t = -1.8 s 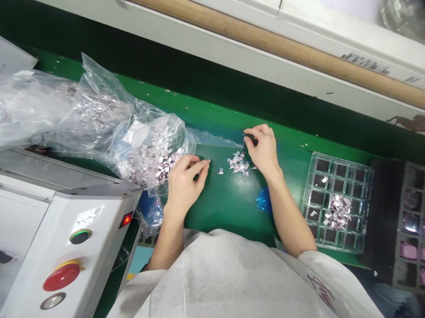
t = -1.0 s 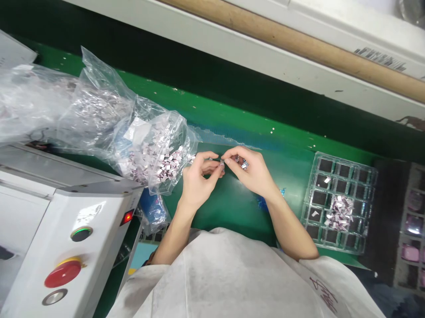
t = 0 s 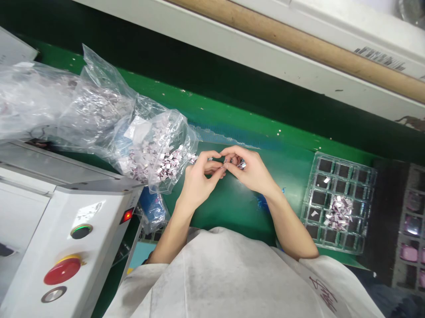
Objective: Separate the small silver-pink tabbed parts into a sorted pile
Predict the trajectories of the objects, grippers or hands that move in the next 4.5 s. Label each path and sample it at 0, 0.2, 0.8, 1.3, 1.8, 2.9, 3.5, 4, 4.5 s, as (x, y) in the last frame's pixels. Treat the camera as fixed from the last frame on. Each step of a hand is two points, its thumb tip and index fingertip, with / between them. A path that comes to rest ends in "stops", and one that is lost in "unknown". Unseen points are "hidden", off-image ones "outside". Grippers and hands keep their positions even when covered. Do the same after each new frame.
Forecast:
small silver-pink tabbed part: hidden hidden (210, 160) (210, 159) (222, 160) (225, 162) hidden hidden hidden
small silver-pink tabbed part: hidden hidden hidden hidden hidden hidden (204, 164) (210, 165) (215, 160)
left hand: (227, 169)/(220, 157) (224, 170)/(219, 157) (210, 162)/(212, 161) (207, 161)/(209, 161) (222, 163)/(220, 162) (226, 166)/(223, 165) (204, 167)/(205, 162) (212, 168)/(209, 165) (219, 162)/(213, 160)
right hand: (228, 164)/(220, 158) (228, 162)/(225, 157) (247, 138)/(244, 135) (248, 135)/(244, 133) (232, 155)/(231, 157) (228, 159)/(225, 157) (243, 156)/(236, 155) (247, 137)/(243, 130) (246, 134)/(241, 130)

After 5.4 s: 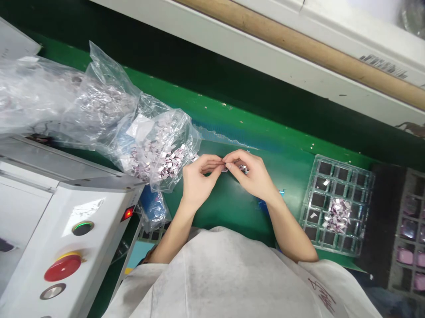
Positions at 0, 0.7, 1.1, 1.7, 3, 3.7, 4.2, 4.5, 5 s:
small silver-pink tabbed part: hidden hidden hidden hidden (201, 158) (223, 159) stops
left hand: (224, 166)/(222, 161) (225, 172)/(228, 171) (224, 160)/(225, 159) (227, 161)/(227, 161) (201, 160)/(205, 157) (220, 158)/(222, 160) (221, 156)/(224, 158) stops
right hand: (227, 164)/(225, 166) (244, 154)/(243, 155) (235, 161)/(234, 162) (233, 161)/(231, 163) (242, 152)/(239, 149) (247, 134)/(242, 129) (244, 140)/(241, 141) (228, 154)/(227, 156) (228, 155)/(227, 156)

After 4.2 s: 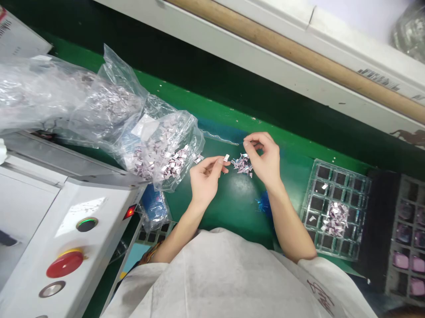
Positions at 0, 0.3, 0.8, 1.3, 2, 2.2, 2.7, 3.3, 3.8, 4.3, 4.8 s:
small silver-pink tabbed part: hidden hidden hidden hidden (205, 169) (204, 167) (208, 163) (223, 162) (224, 163) hidden hidden
left hand: (224, 157)/(226, 159) (224, 157)/(227, 157) (225, 157)/(228, 157) (226, 158)/(228, 158) (204, 172)/(205, 167) (203, 170)/(205, 169) (209, 164)/(206, 162) (225, 166)/(221, 163) (226, 167)/(223, 164) (207, 173)/(206, 165) (204, 172)/(207, 173)
right hand: (246, 142)/(243, 143) (231, 155)/(230, 157) (231, 156)/(229, 157) (231, 156)/(228, 149) (241, 156)/(238, 142) (246, 144)/(244, 133) (246, 136)/(242, 132) (226, 159)/(225, 161) (227, 160)/(223, 161) (242, 156)/(233, 153) (249, 138)/(245, 131)

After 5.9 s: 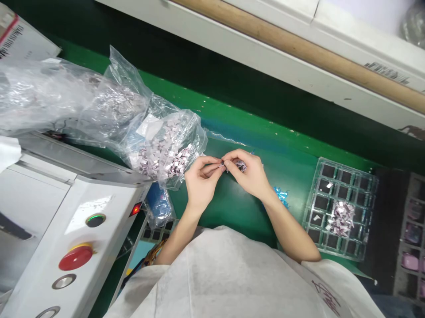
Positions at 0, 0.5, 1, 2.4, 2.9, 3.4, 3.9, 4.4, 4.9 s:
small silver-pink tabbed part: hidden hidden (201, 156) (222, 161) (223, 161) hidden hidden hidden hidden
small silver-pink tabbed part: hidden hidden hidden hidden hidden (201, 158) (198, 153) (212, 158) (224, 162)
left hand: (226, 167)/(217, 163) (229, 169)/(219, 162) (203, 160)/(203, 151) (227, 164)/(221, 163) (227, 164)/(223, 163) (203, 163)/(202, 157) (199, 160)/(203, 159) (213, 163)/(211, 162) (225, 166)/(218, 158)
right hand: (226, 162)/(223, 164) (227, 163)/(222, 155) (245, 157)/(234, 156) (224, 160)/(223, 164) (226, 159)/(222, 159) (237, 157)/(231, 155) (247, 136)/(242, 132) (246, 133)/(242, 134) (229, 160)/(227, 163)

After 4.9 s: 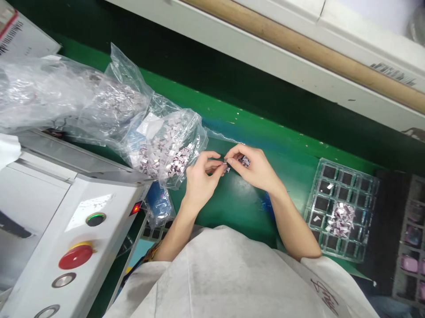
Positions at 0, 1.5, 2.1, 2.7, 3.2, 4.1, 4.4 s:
small silver-pink tabbed part: hidden hidden hidden (196, 151) (210, 157) (220, 160) (222, 163)
left hand: (225, 166)/(218, 158) (198, 158)/(203, 151) (191, 159)/(203, 153) (196, 155)/(200, 153) (212, 161)/(205, 157) (219, 166)/(213, 156) (223, 170)/(215, 157)
right hand: (230, 160)/(228, 163) (242, 157)/(237, 156) (244, 133)/(240, 128) (244, 132)/(239, 130) (243, 133)/(239, 136) (223, 158)/(219, 161) (228, 163)/(221, 162)

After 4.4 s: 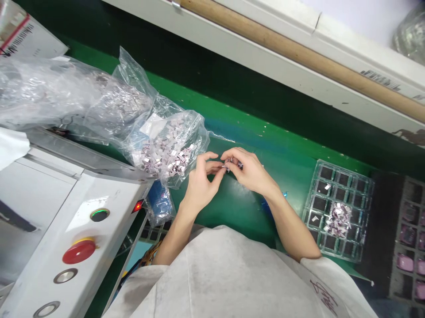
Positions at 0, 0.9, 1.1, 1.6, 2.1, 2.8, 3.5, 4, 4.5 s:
clear plastic parts bag: (163, 136) (163, 136) (163, 136) (163, 133) (159, 131) (148, 126) (135, 113) (104, 101) hidden
heap of unsorted silver-pink parts: (167, 157) (167, 157) (167, 157) (167, 157) (174, 164) (186, 176) (187, 174) (186, 162) (188, 161)
left hand: (224, 170)/(217, 158) (200, 161)/(202, 157) (187, 162)/(188, 153) (145, 121)/(119, 90) unknown
right hand: (229, 163)/(223, 162) (270, 168)/(265, 168) (257, 177)/(251, 176) (217, 200)/(210, 198) (207, 173)/(203, 161) (198, 172)/(192, 153) (184, 173)/(182, 152) (171, 176)/(166, 154) (151, 151)/(156, 128)

